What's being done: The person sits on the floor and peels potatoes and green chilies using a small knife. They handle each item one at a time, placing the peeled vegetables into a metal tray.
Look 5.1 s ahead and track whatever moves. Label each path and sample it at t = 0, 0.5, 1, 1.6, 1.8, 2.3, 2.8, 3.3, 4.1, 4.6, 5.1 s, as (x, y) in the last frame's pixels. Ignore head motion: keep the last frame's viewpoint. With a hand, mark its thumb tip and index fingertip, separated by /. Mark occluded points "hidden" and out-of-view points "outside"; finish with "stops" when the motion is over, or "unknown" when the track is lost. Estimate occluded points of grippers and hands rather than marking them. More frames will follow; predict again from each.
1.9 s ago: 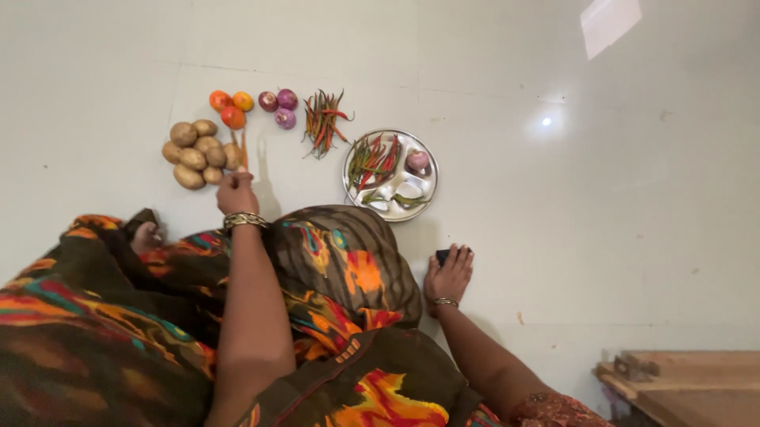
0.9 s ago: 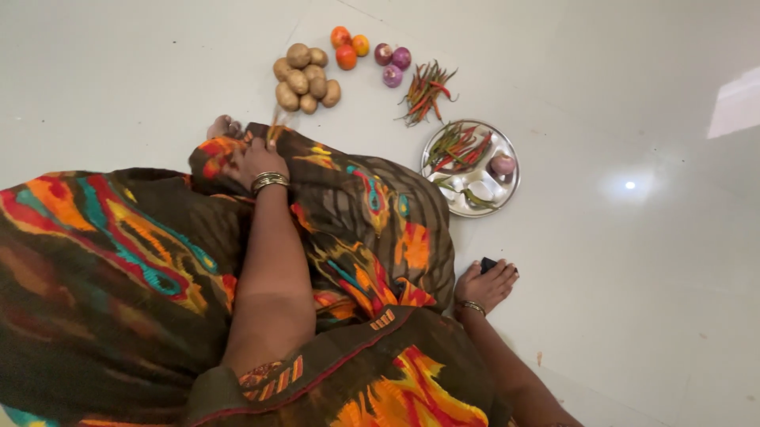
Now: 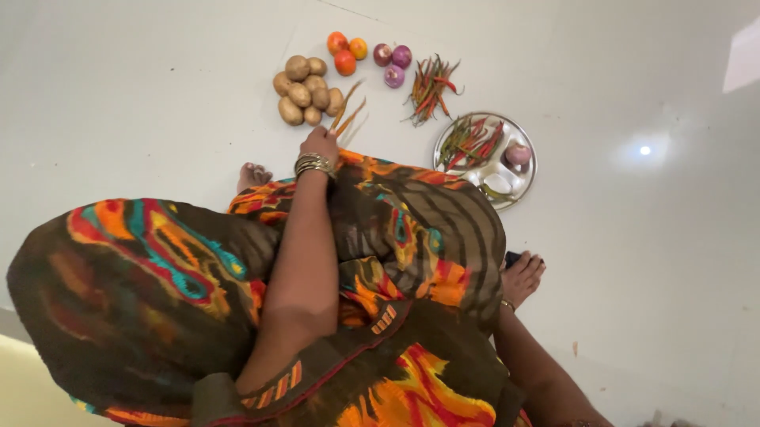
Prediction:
small black cloth: (512, 259) (510, 257) (509, 255) (507, 188) (431, 163) (374, 149) (388, 116) (410, 117) (428, 103) (418, 113) (403, 115)
pair of orange-green chilies: (347, 113) (363, 137) (377, 160) (295, 38) (298, 38) (344, 53) (385, 111) (416, 116) (437, 101) (424, 113) (411, 115)
left hand: (332, 131)/(329, 135) (321, 182)/(317, 184) (353, 165)/(350, 165) (277, 58)/(280, 73) (280, 60)/(284, 74) (328, 77)/(332, 90) (366, 128)/(362, 142) (375, 143)/(366, 146) (386, 201)/(398, 193) (377, 208)/(372, 192) (384, 128)/(380, 142)
right hand: (504, 257)/(532, 252) (495, 252)/(526, 244) (479, 255)/(510, 252) (504, 188)/(505, 179) (436, 174)/(425, 160) (375, 164)/(368, 145) (385, 116)/(390, 101) (400, 117)/(408, 109) (424, 98)/(432, 95) (414, 110)/(421, 107) (395, 117)/(402, 113)

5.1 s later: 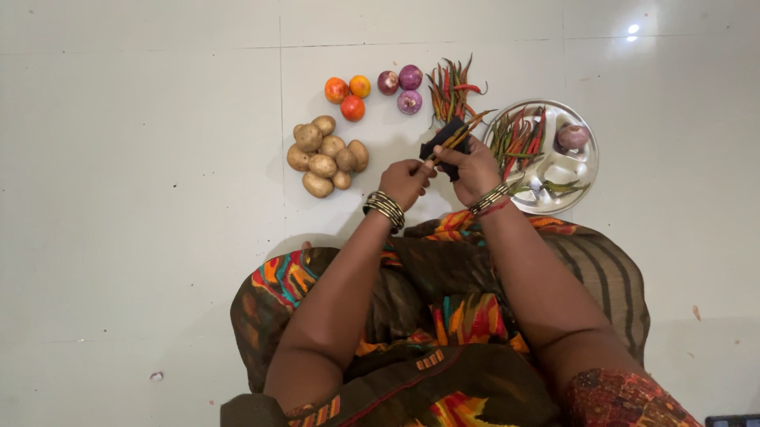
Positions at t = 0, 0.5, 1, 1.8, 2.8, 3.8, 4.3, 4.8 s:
small black cloth: (446, 144) (453, 143) (458, 143) (448, 146) (436, 144) (428, 151) (429, 156) (441, 146)
pair of orange-green chilies: (455, 139) (453, 142) (453, 144) (450, 145) (417, 125) stops
left hand: (431, 163)/(431, 177) (428, 165)/(429, 177) (428, 166)/(428, 179) (424, 159)/(426, 173) (403, 143)/(408, 159) (402, 140)/(413, 153) stops

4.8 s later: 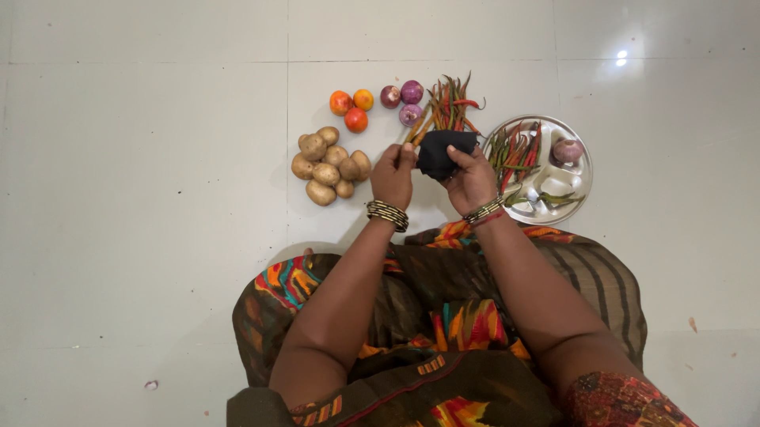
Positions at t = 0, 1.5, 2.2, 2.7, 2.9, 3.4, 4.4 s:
small black cloth: (443, 153) (463, 145) (444, 157) (438, 163) (464, 147) (458, 151) (448, 158)
pair of orange-green chilies: (420, 128) (448, 161) (449, 151) (448, 148) (447, 164) (444, 165) (450, 155)
left hand: (408, 144)/(413, 157) (443, 169)/(434, 176) (432, 169)/(431, 175) stops
right hand: (452, 148)/(449, 137) (467, 143)/(482, 131) (449, 156)/(462, 141) (441, 162)/(454, 146) (465, 146)/(478, 136) (464, 148)/(477, 138) (453, 155)/(464, 142)

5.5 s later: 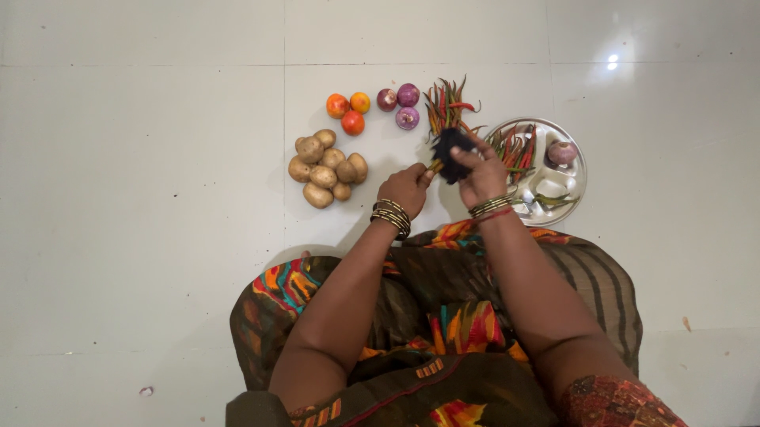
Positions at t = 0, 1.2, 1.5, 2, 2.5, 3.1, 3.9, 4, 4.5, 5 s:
small black cloth: (451, 153) (460, 149) (446, 157) (447, 157) (449, 159) (442, 170) (479, 127) (479, 124) (536, 121) (522, 161)
pair of orange-green chilies: (439, 165) (442, 162) (438, 164) (439, 163) (437, 168) (432, 151) (470, 117) (467, 117) (470, 131) (470, 131)
right hand: (456, 152)/(470, 137) (462, 149)/(474, 135) (453, 154)/(464, 139) (453, 154)/(466, 139) (455, 157)/(461, 150) (460, 156)/(449, 159) (469, 132)/(483, 122) (470, 132)/(485, 120) (544, 106)/(544, 102) (516, 175)/(521, 162)

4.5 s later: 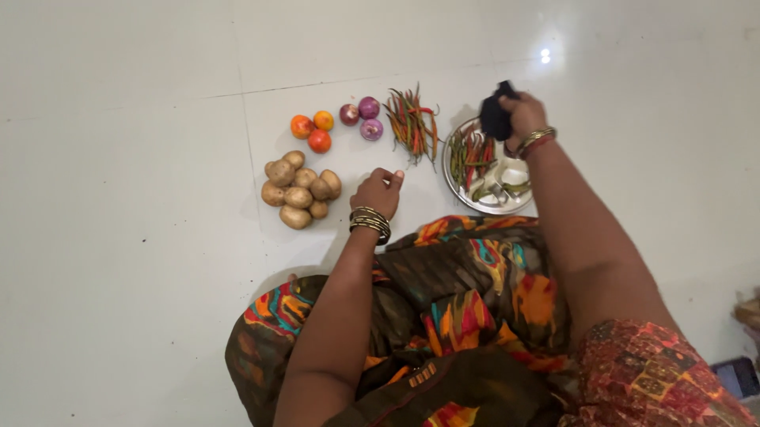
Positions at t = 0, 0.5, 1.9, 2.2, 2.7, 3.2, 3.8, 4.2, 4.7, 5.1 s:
small black cloth: (496, 113) (490, 153) (508, 139) (499, 143) (414, 176) (423, 162) (406, 187) (433, 167) (409, 163) (396, 177)
pair of red and green chilies: hidden (488, 142) (496, 138) (493, 122) (403, 163) (374, 161) (391, 179) (378, 162) (396, 165) (383, 162)
left hand: (401, 173)/(392, 181) (401, 176)/(390, 185) (403, 182)/(392, 189) (406, 178)/(398, 180) (387, 186)/(391, 187) (370, 183)/(380, 192) (383, 195)/(389, 205) (372, 187)/(379, 195) (388, 192)/(388, 201) (377, 188)/(377, 189)
right hand: (502, 97)/(501, 94) (487, 168)/(489, 153) (496, 147)/(501, 142) (483, 142)/(485, 135) (394, 175)/(393, 166) (403, 168)/(409, 154) (401, 184)/(396, 173) (449, 151)/(441, 149) (425, 153)/(416, 140) (425, 160)/(400, 162)

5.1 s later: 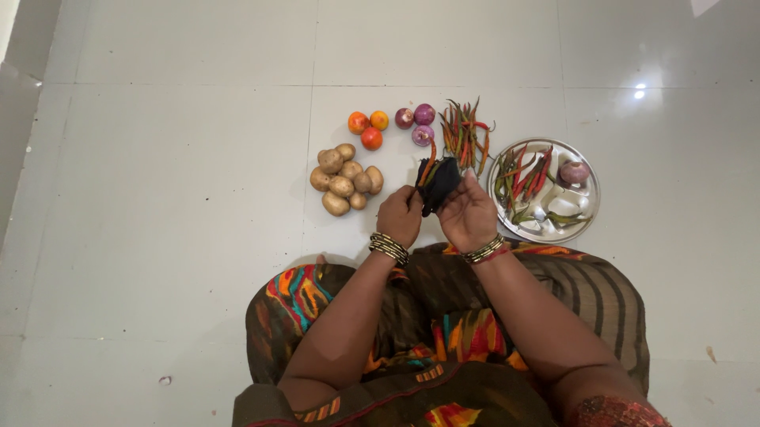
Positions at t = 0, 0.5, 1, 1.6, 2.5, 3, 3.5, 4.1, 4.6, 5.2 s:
small black cloth: (439, 184) (446, 182) (441, 187) (450, 180) (451, 181) (453, 180) (455, 181) (457, 180) (454, 182) (440, 193)
pair of red and green chilies: (429, 167) (439, 190) (444, 175) (440, 189) (439, 190) (440, 190) (441, 190) (440, 188) (440, 188) (443, 178)
left hand: (418, 192)/(418, 193) (435, 200)/(429, 202) stops
right hand: (472, 171)/(446, 169) (454, 177)/(468, 158) (447, 183)/(458, 162) (456, 175)/(468, 155) (454, 177)/(467, 159) (459, 174)/(470, 158) (459, 172)/(471, 156) (461, 170)/(471, 157) (458, 173)/(469, 159) (441, 185)/(452, 168)

